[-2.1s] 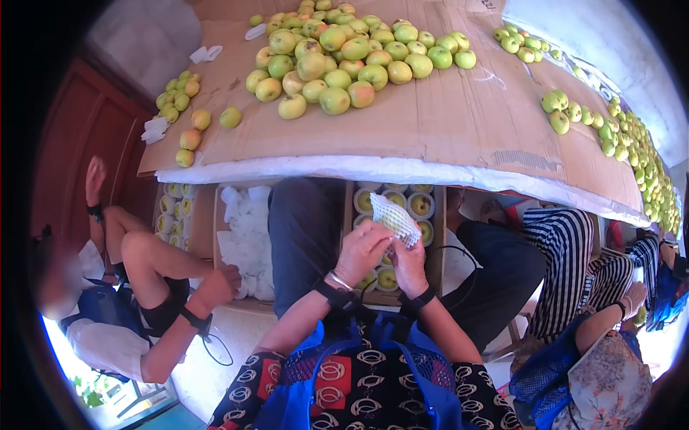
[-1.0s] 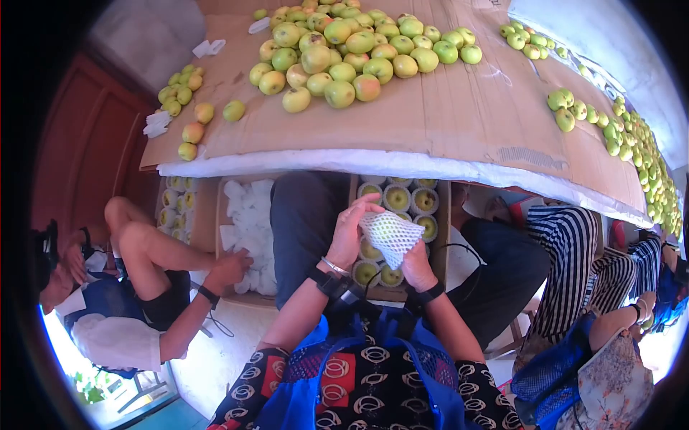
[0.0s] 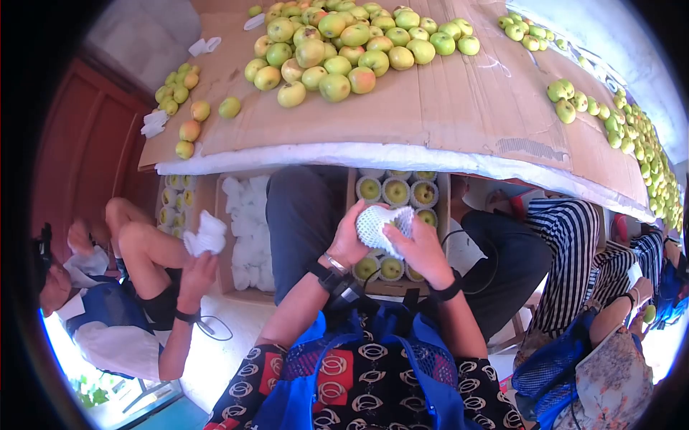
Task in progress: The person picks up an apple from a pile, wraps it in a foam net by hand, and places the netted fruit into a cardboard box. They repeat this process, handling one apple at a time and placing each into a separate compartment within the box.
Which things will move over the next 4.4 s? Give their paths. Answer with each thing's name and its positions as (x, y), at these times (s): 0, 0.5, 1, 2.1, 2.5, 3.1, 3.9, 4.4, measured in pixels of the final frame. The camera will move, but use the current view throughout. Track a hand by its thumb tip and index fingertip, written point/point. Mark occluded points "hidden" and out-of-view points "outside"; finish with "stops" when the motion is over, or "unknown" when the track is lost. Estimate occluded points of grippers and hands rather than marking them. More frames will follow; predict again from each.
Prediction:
left hand: (362, 201)/(387, 205) (355, 202)/(376, 200) (354, 199)/(373, 197) (365, 205)/(379, 206) (382, 221)/(385, 217) (377, 219)/(380, 226) (354, 202)/(377, 205) (352, 201)/(370, 203)
right hand: (392, 230)/(401, 218) (385, 241)/(395, 218) (383, 228)/(393, 208) (388, 240)/(398, 216) (388, 238)/(399, 209) (383, 247)/(390, 218) (395, 239)/(395, 221) (381, 239)/(384, 229)

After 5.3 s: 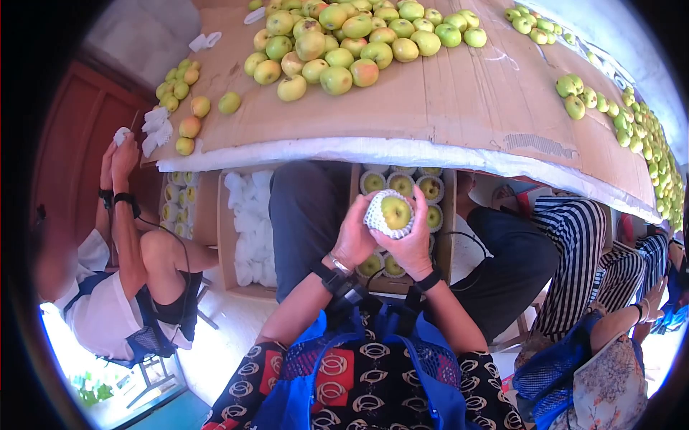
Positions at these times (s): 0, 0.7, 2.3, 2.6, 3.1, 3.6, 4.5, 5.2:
green apple in white foam net: (391, 214) (390, 221) (385, 231) (381, 228) (372, 226) (375, 228) (377, 221) (386, 234)
left hand: (360, 196)/(384, 193) (387, 215)/(390, 203) (384, 223)/(389, 217) (376, 213)/(391, 212) (368, 213)/(384, 213) (370, 211)/(387, 212) (366, 206)/(381, 203) (379, 208)/(395, 207)
right hand: (375, 231)/(415, 190) (409, 209)/(399, 198) (371, 252)/(383, 209) (381, 242)/(389, 213) (373, 231)/(381, 221) (376, 235)/(384, 221) (396, 215)/(410, 181) (395, 234)/(388, 225)

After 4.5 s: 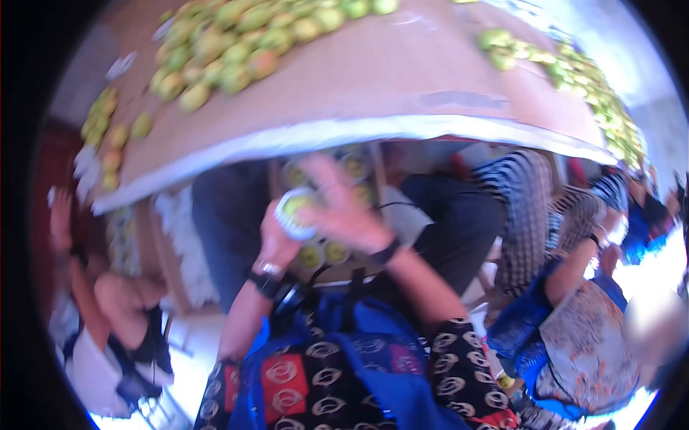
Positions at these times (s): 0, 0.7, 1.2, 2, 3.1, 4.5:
green apple in white foam net: (298, 213) (309, 225) (347, 227) (336, 225) (334, 224) hidden
left hand: (284, 200)/(298, 194) (296, 200)/(313, 195) (270, 196)/(280, 193) (278, 197)/(286, 192) (281, 200)/(287, 194) (197, 292)/(193, 287)
right hand: (308, 204)/(317, 165) (315, 224)/(309, 214) (343, 227)/(353, 218) (332, 224)/(347, 214) (338, 226)/(350, 207) (522, 148)/(518, 131)

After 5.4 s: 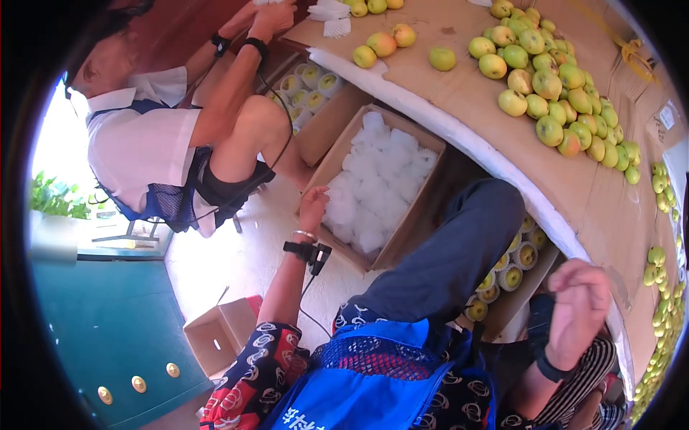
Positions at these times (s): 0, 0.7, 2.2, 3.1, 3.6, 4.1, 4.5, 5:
white foam net sleeve: (338, 204) (544, 287) (510, 297) (530, 289) (520, 301) (517, 276) stops
left hand: (331, 197)/(332, 190) (535, 272)/(545, 258) (525, 271)/(530, 266) (525, 259)/(532, 266) (525, 299)/(530, 289) (516, 267)/(522, 257) stops
right hand: (575, 288)/(577, 281) (545, 305)/(559, 284) (523, 294)/(523, 285) (554, 292)/(554, 275) (546, 289)/(546, 274) (530, 290)/(530, 278) (524, 286)/(517, 280) (529, 281)/(525, 265)

